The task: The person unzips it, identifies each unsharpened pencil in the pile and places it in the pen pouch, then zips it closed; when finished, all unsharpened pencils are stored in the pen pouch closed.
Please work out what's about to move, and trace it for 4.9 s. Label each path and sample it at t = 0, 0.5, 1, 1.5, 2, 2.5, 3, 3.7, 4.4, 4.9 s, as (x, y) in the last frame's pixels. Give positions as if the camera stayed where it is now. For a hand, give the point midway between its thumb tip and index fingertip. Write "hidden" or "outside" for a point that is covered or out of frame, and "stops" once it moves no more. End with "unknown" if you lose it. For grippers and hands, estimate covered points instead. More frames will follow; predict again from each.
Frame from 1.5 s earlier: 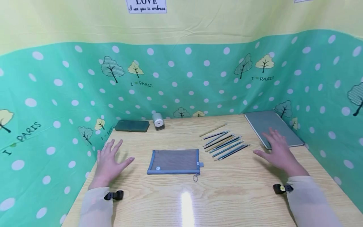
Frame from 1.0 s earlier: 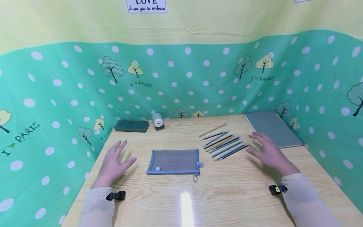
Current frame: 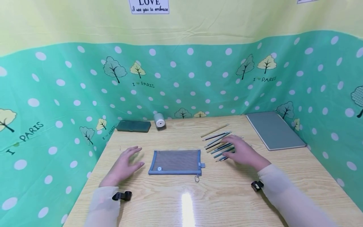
left hand: (139, 156) (143, 160) (145, 161) (148, 164) (150, 168) (150, 169) (149, 167) (149, 163) stops
right hand: (221, 148) (205, 154) (198, 160) (199, 165) (199, 168) (199, 167) (200, 164) (198, 161) (196, 159) (196, 156)

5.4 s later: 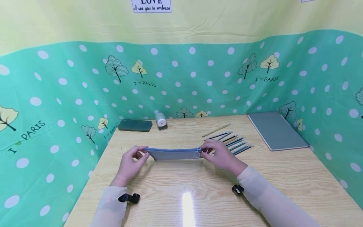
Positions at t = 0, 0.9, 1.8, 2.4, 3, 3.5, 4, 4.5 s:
left hand: (145, 152) (164, 157) (187, 164) (189, 164) (184, 164) (172, 161) (154, 160) (141, 160)
right hand: (198, 154) (198, 154) (196, 157) (195, 160) (194, 161) (198, 157) (200, 154) (202, 155)

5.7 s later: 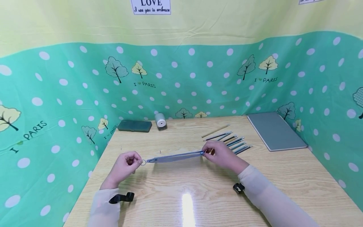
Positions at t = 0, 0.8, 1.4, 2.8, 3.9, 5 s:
blue mesh zipper pen pouch: (176, 158) (175, 161) (177, 163) (174, 160) (167, 156) (167, 155)
left hand: (138, 163) (158, 168) (160, 168) (154, 165) (148, 161) (148, 161)
right hand: (201, 155) (201, 155) (201, 155) (207, 149) (219, 134) (215, 131)

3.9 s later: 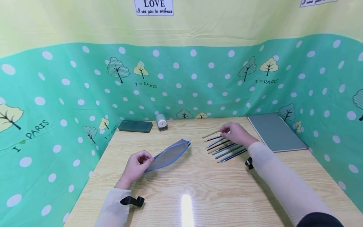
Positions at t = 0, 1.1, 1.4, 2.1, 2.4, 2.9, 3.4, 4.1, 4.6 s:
yellow unsharpened pencil: (216, 132) (215, 132) (215, 132) (216, 133) (216, 129) (212, 130) (208, 134) (200, 139) (195, 142)
right hand: (220, 134) (216, 132) (216, 132) (217, 133) (217, 131) (213, 130) (208, 134) (200, 139) (195, 143)

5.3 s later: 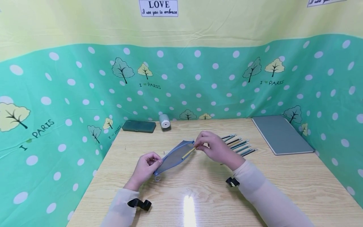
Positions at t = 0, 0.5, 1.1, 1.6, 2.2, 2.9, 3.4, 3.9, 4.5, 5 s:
yellow unsharpened pencil: (193, 149) (191, 153) (190, 154) (188, 157) (181, 159) (178, 162) hidden hidden hidden hidden
right hand: (194, 150) (190, 155) (188, 156) (186, 158) (181, 159) (180, 161) (182, 160) (182, 158) (190, 149) (203, 137)

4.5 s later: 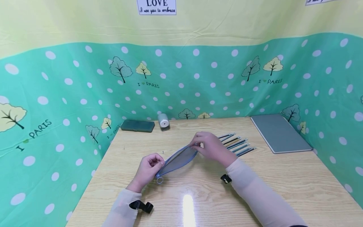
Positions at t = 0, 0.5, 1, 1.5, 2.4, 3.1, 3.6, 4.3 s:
right hand: (189, 148) (202, 136) (210, 134) (217, 138) (221, 144) stops

